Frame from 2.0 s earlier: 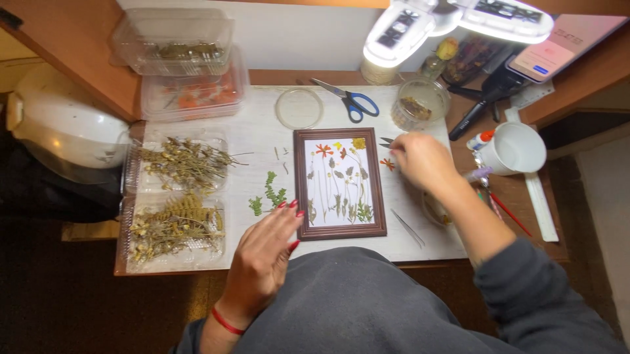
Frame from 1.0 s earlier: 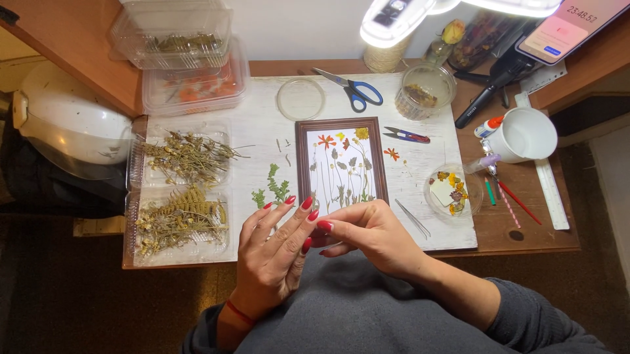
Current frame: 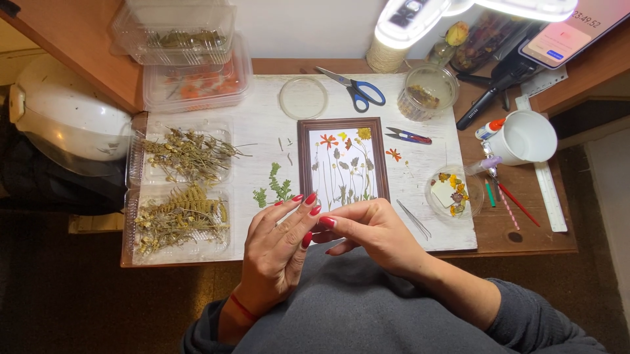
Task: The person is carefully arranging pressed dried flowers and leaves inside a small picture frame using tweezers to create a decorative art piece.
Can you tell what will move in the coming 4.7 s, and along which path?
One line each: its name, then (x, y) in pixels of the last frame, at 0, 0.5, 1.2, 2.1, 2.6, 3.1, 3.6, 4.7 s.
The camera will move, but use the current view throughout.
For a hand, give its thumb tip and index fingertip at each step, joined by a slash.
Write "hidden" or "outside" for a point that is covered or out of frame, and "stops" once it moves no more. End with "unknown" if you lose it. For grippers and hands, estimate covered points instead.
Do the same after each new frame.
left hand: (308, 234)/(315, 209) (308, 233)/(315, 210) (307, 235)/(314, 211) (272, 212)/(323, 218) (281, 218)/(324, 231) (281, 219)/(323, 232) (282, 217)/(324, 233) (289, 221)/(327, 228)
right hand: (333, 220)/(315, 221) (334, 219)/(315, 220) (332, 220)/(314, 221) (334, 226)/(333, 211) (338, 231)/(345, 223) (334, 232)/(345, 224) (335, 234)/(347, 225) (417, 210)/(420, 209)

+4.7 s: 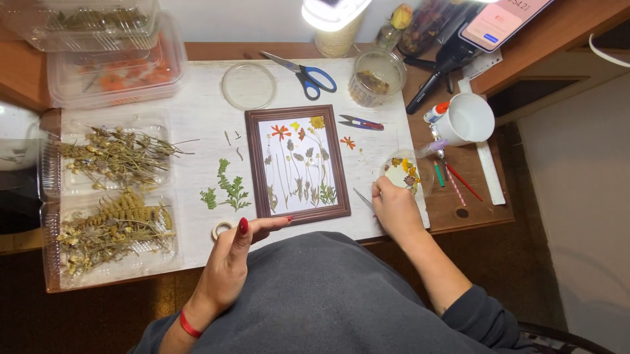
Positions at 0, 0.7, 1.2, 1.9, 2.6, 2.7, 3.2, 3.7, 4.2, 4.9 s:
metal tweezers: (366, 201) (361, 203) (355, 179) (329, 174) (327, 170) (327, 171) (303, 222) (264, 250) (258, 251) (242, 249)
left hand: (240, 222)/(285, 224) (233, 228)/(282, 219) (263, 271)/(280, 204) (276, 280)/(285, 201) (279, 275)/(285, 204) (280, 275)/(287, 205) (228, 265)/(285, 197) (220, 262)/(287, 204) (218, 257)/(285, 203) (227, 258)/(287, 206)
right hand: (374, 194)/(376, 192) (369, 206)/(371, 200) (368, 178)/(358, 176) (319, 189)/(317, 182) (319, 191)/(318, 184) (318, 191)/(319, 184) (312, 208)/(323, 199) (308, 231)/(305, 222) (304, 235)/(300, 226) (307, 232)/(304, 222)

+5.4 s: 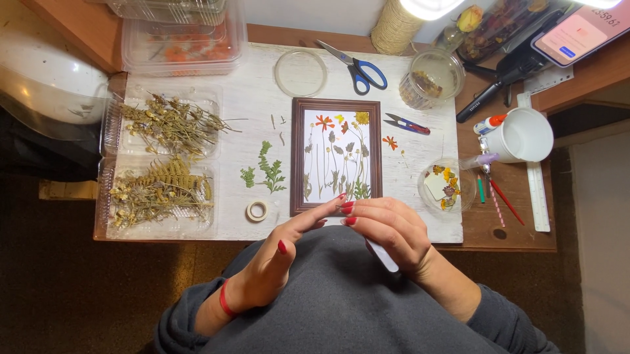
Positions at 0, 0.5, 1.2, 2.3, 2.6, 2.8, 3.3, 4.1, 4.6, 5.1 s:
metal tweezers: (373, 245) (385, 239) (371, 252) (376, 249) (376, 249) (375, 250) (392, 231) (380, 247) (384, 240) (385, 243)
left hand: (284, 240)/(338, 200) (285, 238)/(338, 201) (275, 236)/(338, 200) (277, 234)/(341, 204) (276, 235)/(339, 205) (278, 235)/(341, 204) (285, 238)/(342, 205) (281, 235)/(339, 200) (283, 236)/(338, 201) (274, 233)/(339, 199)
right hand: (353, 227)/(354, 217) (367, 211)/(369, 210) (351, 228)/(353, 221) (353, 228)/(356, 219) (353, 230)/(355, 220) (352, 231)/(355, 222) (367, 208)/(371, 208) (355, 224)/(360, 217) (356, 222)/(360, 215) (360, 216)/(370, 212)

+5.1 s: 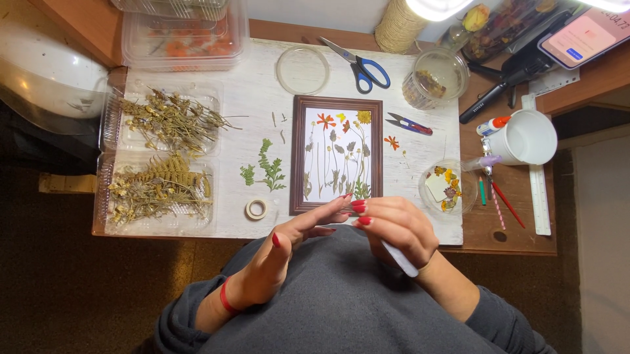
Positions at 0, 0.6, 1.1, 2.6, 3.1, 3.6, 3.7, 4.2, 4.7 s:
metal tweezers: (387, 246) (372, 251) (392, 198) (408, 150) (408, 150) (402, 148) (399, 143) (351, 93) (348, 83)
left hand: (276, 234)/(341, 200) (277, 233)/(341, 199) (281, 230)/(344, 196) (314, 126)/(316, 107) (313, 127)/(315, 110) (312, 129)/(313, 114) (311, 129)/(312, 113) (312, 124)/(312, 111) (315, 123)/(313, 108)
right hand: (363, 217)/(372, 214) (355, 226)/(359, 219) (368, 196)/(380, 190) (392, 155)/(394, 150) (391, 155)/(393, 150) (385, 154)/(387, 149) (382, 149)/(384, 145) (344, 99)/(346, 95) (337, 93)/(339, 89)

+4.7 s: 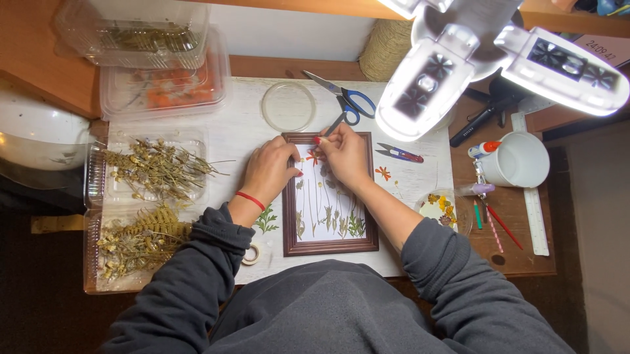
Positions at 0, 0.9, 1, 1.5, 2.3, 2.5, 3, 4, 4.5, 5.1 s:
metal tweezers: (330, 131) (335, 133) (335, 133) (327, 138) (335, 135) (332, 136) (322, 139) (318, 144) stops
right hand: (320, 141)/(322, 137) (324, 142)/(328, 139) (322, 142)/(327, 140) (317, 147)/(319, 144) (324, 141)/(327, 139) (321, 144)/(324, 142) (313, 148)/(317, 149) (310, 154)/(317, 153) stops

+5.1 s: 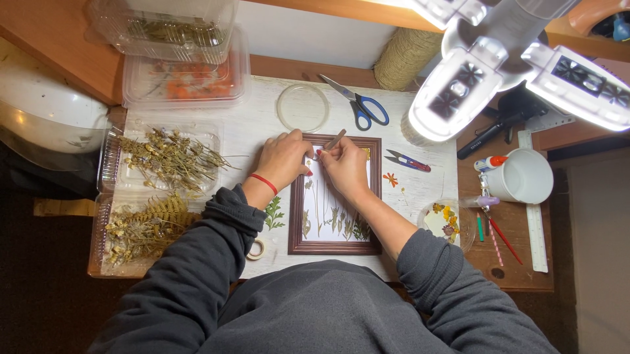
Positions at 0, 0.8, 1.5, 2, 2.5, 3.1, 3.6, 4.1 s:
left hand: (307, 175)/(308, 159) (308, 175)/(308, 159) (295, 171)/(290, 163) (288, 203)/(284, 197) (292, 207)/(290, 201) (316, 232)/(316, 210) (315, 236)/(310, 211) (315, 231)/(312, 209)

